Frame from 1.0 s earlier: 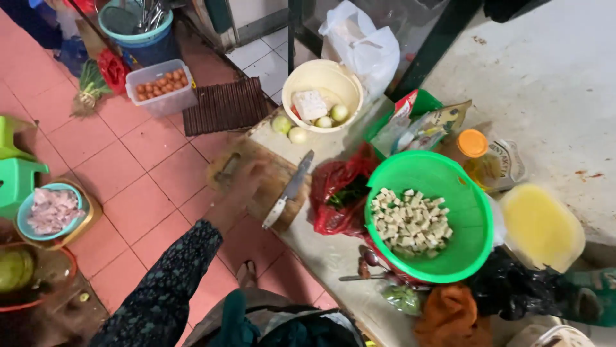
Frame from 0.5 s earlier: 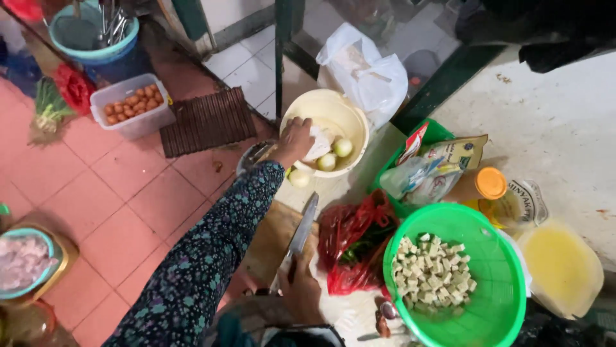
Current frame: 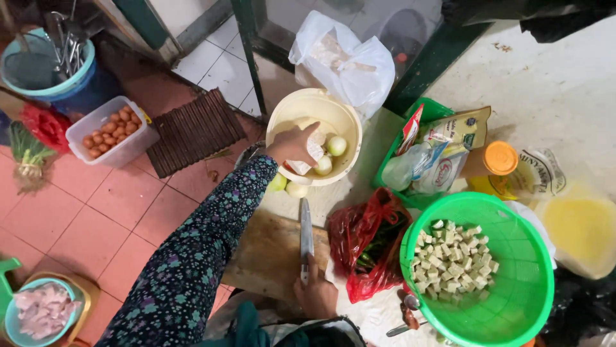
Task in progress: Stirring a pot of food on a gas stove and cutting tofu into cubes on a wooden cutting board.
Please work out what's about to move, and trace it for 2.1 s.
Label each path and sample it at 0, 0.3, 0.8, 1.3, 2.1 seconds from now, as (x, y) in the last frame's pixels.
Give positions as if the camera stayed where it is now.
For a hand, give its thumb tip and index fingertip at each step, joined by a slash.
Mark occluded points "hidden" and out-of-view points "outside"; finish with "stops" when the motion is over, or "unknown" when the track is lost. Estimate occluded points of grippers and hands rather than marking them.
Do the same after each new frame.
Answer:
kitchen knife: (306, 241) (307, 238) (310, 238) (311, 246) (284, 279)
large white tofu block: (308, 152) (308, 122) (296, 116) stops
narrow tofu slice: hidden hidden hidden (327, 136) (290, 253)
left hand: (312, 168)/(315, 123) (305, 142)/(316, 107) (321, 134)/(327, 134) (320, 136)/(327, 132) (284, 249)/(282, 237)
right hand: (296, 279)/(312, 253) (294, 275)/(310, 253) (299, 276)/(314, 254) (300, 279)/(313, 266) (286, 318)/(294, 289)

